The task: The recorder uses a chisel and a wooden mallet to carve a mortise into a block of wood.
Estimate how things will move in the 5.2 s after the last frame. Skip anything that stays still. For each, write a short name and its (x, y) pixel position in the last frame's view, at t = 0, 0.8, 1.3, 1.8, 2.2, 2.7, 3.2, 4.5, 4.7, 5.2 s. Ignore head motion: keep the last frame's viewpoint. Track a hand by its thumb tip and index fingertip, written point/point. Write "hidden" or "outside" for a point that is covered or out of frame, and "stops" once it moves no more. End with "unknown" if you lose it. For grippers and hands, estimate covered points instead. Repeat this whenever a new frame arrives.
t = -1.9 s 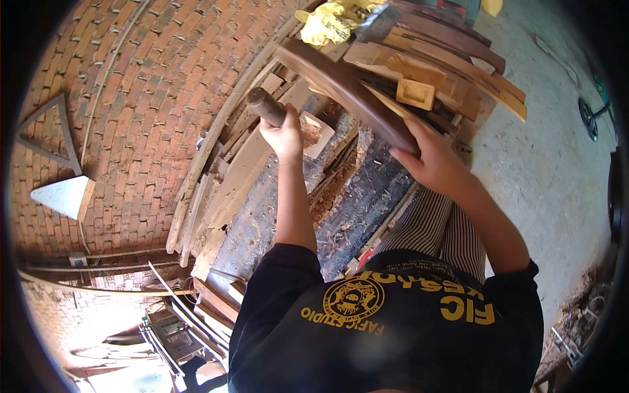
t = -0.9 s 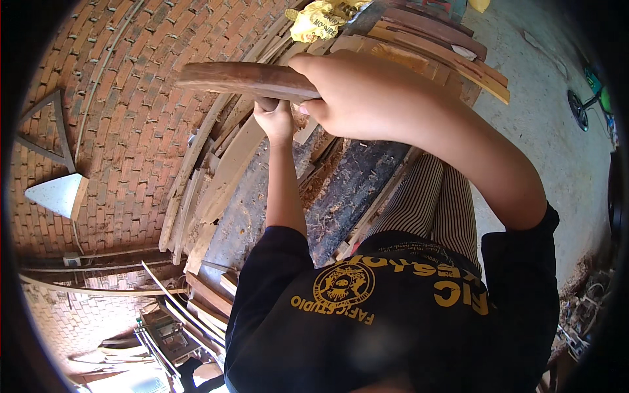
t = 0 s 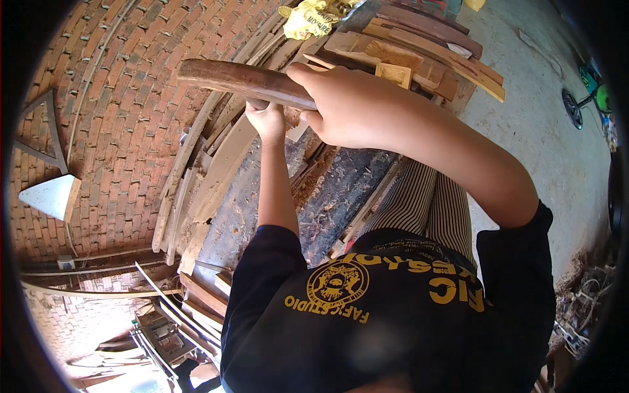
wooden-handled chisel: (262, 108) (249, 119) (235, 132) (255, 103) (266, 97) (271, 105) (260, 107) (238, 145) (240, 140) (251, 110)
long dark wooden mallet: (255, 83) (288, 75) (389, 62) (385, 70) (328, 44) (254, 76) (233, 64) (419, 69) (488, 110) (492, 138)
left hand: (275, 88)/(267, 84) (260, 106)/(255, 110) (240, 117)/(232, 123) (266, 93)/(259, 94) (277, 89)/(272, 92) (286, 90)/(281, 84) (273, 92)/(267, 85) (239, 132)/(233, 139) (244, 125)/(238, 132) (257, 99)/(252, 105)
right hand: (303, 110)/(291, 76) (334, 125)/(336, 92) (416, 128)/(420, 100) (420, 139)/(425, 106) (374, 113)/(378, 66) (321, 120)/(310, 69) (311, 124)/(302, 74) (441, 152)/(446, 123) (490, 167)/(498, 147) (493, 183)/(502, 169)

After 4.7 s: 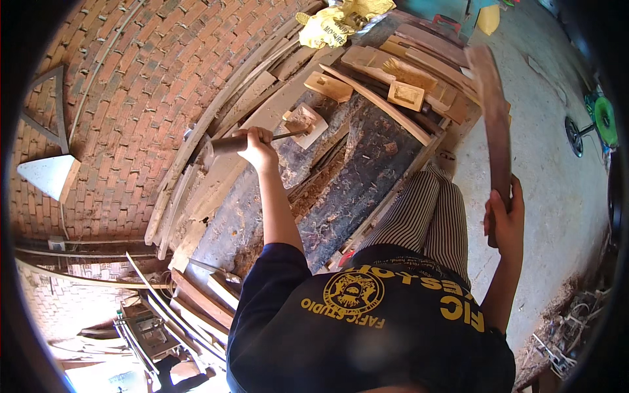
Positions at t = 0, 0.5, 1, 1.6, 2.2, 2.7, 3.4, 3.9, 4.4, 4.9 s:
wooden-handled chisel: (250, 142) (264, 114) (268, 116) (291, 103) (279, 106) (274, 113) (267, 117) (262, 120) (254, 160) (278, 117)
long dark wooden mallet: (495, 138) (495, 163) (485, 162) (430, 119) (317, 91) (285, 102) (263, 124) (354, 142) (343, 155) (363, 154)
left hand: (255, 128)/(248, 134) (271, 104)/(266, 109) (274, 106)/(271, 111) (303, 98)/(297, 100) (294, 101)/(289, 104) (290, 100)/(289, 100) (282, 111)/(270, 103) (273, 112)/(267, 111) (259, 145)/(251, 150) (296, 105)/(288, 108)
right hand: (493, 192)/(501, 173) (493, 207)/(502, 194) (484, 207)/(495, 193) (455, 193)/(465, 169) (360, 140)/(369, 99) (338, 147)/(343, 114) (314, 162)/(320, 134) (379, 178)/(388, 160) (372, 194)/(380, 178) (391, 197)/(398, 181)

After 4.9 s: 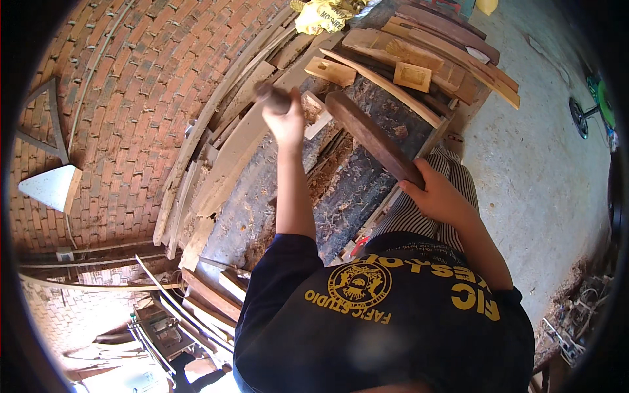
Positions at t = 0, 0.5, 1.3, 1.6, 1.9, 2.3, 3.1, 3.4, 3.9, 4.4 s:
wooden-handled chisel: (282, 104) (360, 91) (356, 82) (347, 106) (320, 99) (321, 122) (312, 131) (353, 151) (341, 126) (343, 132)
long dark wooden mallet: (374, 139) (437, 106) (450, 120) (447, 119) (449, 125) (466, 141) (464, 153) (464, 152) (472, 161) (516, 196)
pale square wood block with mortise: (313, 114) (313, 114) (313, 114) (313, 114) (302, 121) (302, 117) (305, 108) (283, 119) stops
left hand: (300, 91)/(292, 94) (366, 89)/(357, 79) (369, 81)/(358, 71) (362, 94)/(353, 86) (330, 110)/(312, 99) (321, 129)/(315, 111) (318, 130)/(313, 114) (370, 145)/(365, 135) (365, 126)/(347, 117) (361, 136)/(347, 124)
right hand: (405, 183)/(412, 166) (453, 157)/(455, 152) (462, 159)/(465, 161) (460, 160)/(464, 162) (461, 164)/(464, 164) (474, 176)/(476, 175) (473, 193)/(475, 190) (472, 190)/(475, 189) (478, 197)/(480, 195) (456, 227)/(466, 212)

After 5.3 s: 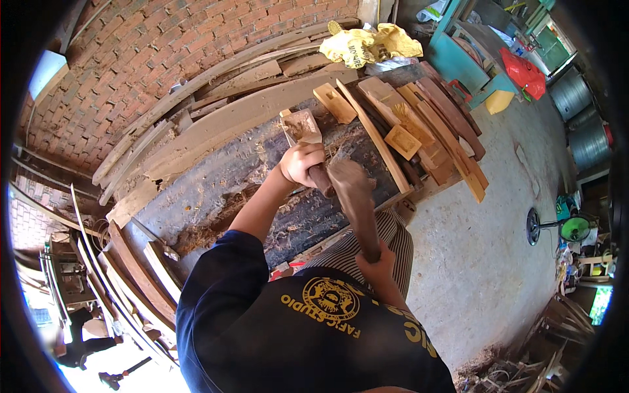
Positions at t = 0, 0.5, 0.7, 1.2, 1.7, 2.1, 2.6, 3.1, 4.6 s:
wooden-handled chisel: (313, 169) (315, 173) (314, 171) (306, 175) (285, 137) (289, 146) (287, 143) (341, 163) (327, 162)
long dark wooden mallet: (358, 206) (355, 269) (350, 230) (364, 258) (360, 240) (350, 245) (334, 261) (431, 240) (447, 265)
pale square wood block with mortise: (302, 129) (302, 129) (302, 129) (302, 129) (291, 140) (307, 138) (307, 128) stops
left hand: (324, 176)/(318, 162) (327, 186)/(326, 167) (323, 184)/(324, 165) (320, 183)/(314, 170) (296, 139)/(286, 131) (300, 144)/(287, 142) (299, 135)/(290, 136) (350, 165)/(355, 155) (346, 160)/(338, 156)
right hand: (360, 254)/(368, 246) (360, 257)/(368, 248) (364, 254)/(373, 245) (368, 267)/(378, 255) (369, 270)/(378, 260) (371, 274)/(379, 264) (368, 283)/(376, 267) (383, 268)/(392, 264) (381, 254)/(393, 247)

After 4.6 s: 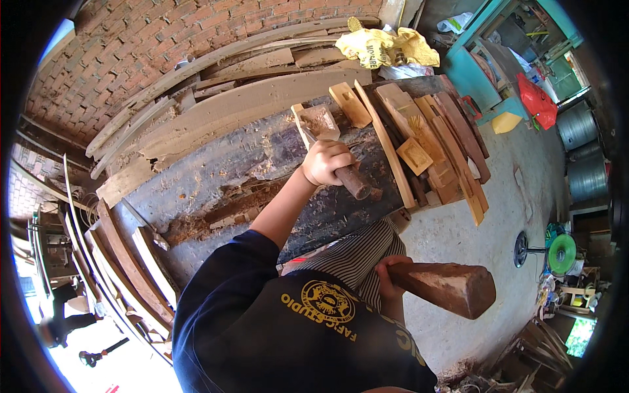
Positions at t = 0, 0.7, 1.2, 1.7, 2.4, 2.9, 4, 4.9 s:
wooden-handled chisel: (337, 168) (334, 171) (331, 170) (331, 172) (322, 173) (316, 159) (328, 170) (312, 144)
long dark wooden mallet: (442, 285) (437, 298) (434, 288) (426, 299) (352, 265) (348, 213) (358, 269) (354, 212)
left hand: (357, 168)/(350, 163) (354, 171)/(347, 166) (351, 171)/(341, 165) (347, 169)/(342, 166) (341, 176)/(334, 166) stops
right hand: (378, 266)/(392, 261) (375, 265)/(389, 261) (368, 265)/(383, 259) (367, 262)/(380, 257) (363, 256)/(370, 244) (358, 253)/(366, 244) (356, 260)/(365, 248) (356, 258)/(363, 249)

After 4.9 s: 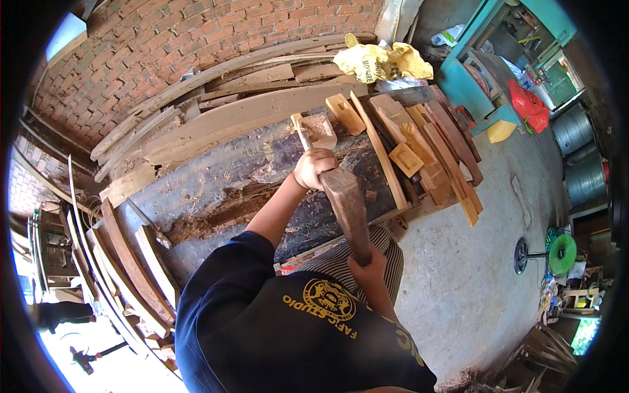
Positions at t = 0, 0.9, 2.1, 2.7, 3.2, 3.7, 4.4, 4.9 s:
wooden-handled chisel: (309, 149) (269, 121) (287, 89) (295, 95) (291, 91) (291, 86) (293, 80) (262, 87)
long dark wooden mallet: (349, 213) (401, 231) (398, 227) (365, 48) (333, 22) (354, 25) (370, 160) (340, 209)
left hand: (335, 176)/(332, 168) (280, 109)/(272, 111) (301, 76)/(287, 77) (307, 86)/(296, 81) (304, 81)/(289, 74) (305, 81)/(290, 78) (307, 71)/(295, 66) (268, 73)/(254, 71)
right hand: (352, 257)/(358, 249) (372, 272)/(376, 272) (373, 269)/(378, 268) (380, 117)/(401, 92) (340, 70)/(358, 49) (336, 45)/(358, 15) (386, 205)/(395, 197) (349, 241)/(358, 236)

